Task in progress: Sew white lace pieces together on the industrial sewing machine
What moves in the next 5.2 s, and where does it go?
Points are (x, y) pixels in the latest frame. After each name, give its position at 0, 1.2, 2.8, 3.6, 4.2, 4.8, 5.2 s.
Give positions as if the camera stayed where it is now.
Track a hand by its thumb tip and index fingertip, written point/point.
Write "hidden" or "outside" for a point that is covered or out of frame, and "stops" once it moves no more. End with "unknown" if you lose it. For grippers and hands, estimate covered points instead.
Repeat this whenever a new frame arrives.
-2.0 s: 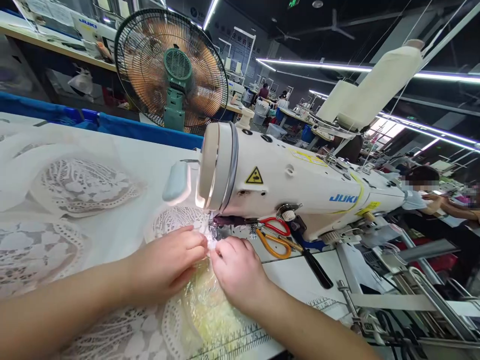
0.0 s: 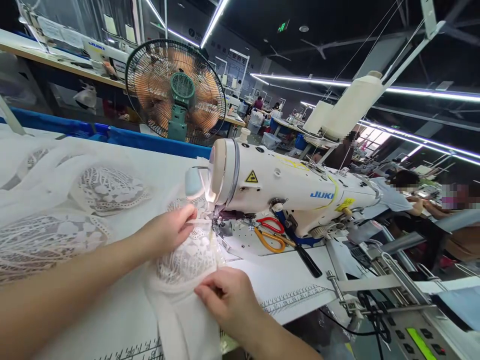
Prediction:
white lace bra piece: (184, 258) (192, 262) (189, 241) (197, 240) (201, 233) (202, 227) (202, 225)
left hand: (191, 224)/(194, 224) (189, 234)/(206, 231) (185, 230)/(182, 215) (188, 225)/(179, 207) (215, 271)/(210, 246) (222, 272)/(216, 249) (216, 265)/(215, 246)
right hand: (191, 294)/(191, 298) (209, 289)/(210, 296) (208, 265)/(213, 239) (199, 309)/(206, 273) (203, 312)/(212, 271) (210, 311)/(215, 267) (216, 310)/(221, 270)

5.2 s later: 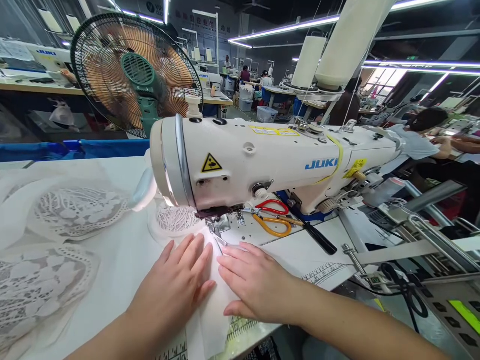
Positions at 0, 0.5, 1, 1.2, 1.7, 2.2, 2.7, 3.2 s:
white lace bra piece: (187, 230) (185, 229) (187, 233) (182, 228) (174, 222) (164, 214) (156, 174) hidden
left hand: (209, 272)/(209, 248) (201, 271)/(213, 257) (205, 283)/(214, 270) (199, 271)/(208, 263) (197, 261)/(208, 256) (187, 237)/(203, 239) (173, 213)/(193, 217) unknown
right hand: (217, 320)/(219, 273) (224, 316)/(227, 285) (223, 318)/(225, 282) (220, 307)/(223, 274) (211, 290)/(212, 252) (206, 278)/(202, 251) (206, 289)/(209, 249) (207, 288)/(209, 251)

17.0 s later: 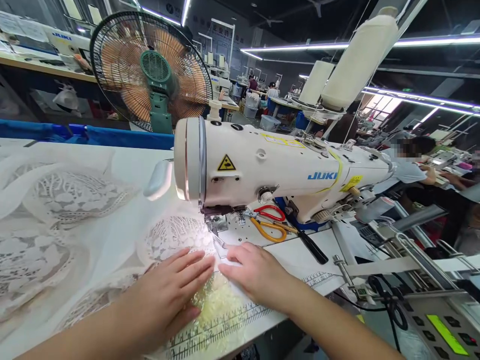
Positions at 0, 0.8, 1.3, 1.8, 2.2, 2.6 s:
white lace bra piece: (154, 265) (145, 259) (139, 257) (136, 268) (157, 259) (177, 265)
left hand: (195, 299)/(217, 272) (191, 250)/(207, 245) (190, 234)/(203, 228) (170, 239)/(167, 253) (183, 218)/(169, 234) (184, 230)/(179, 242)
right hand: (234, 276)/(223, 273) (221, 244)/(219, 250) (221, 244)/(217, 245) (210, 295)/(210, 294) outside/(140, 302) (183, 306)/(179, 322)

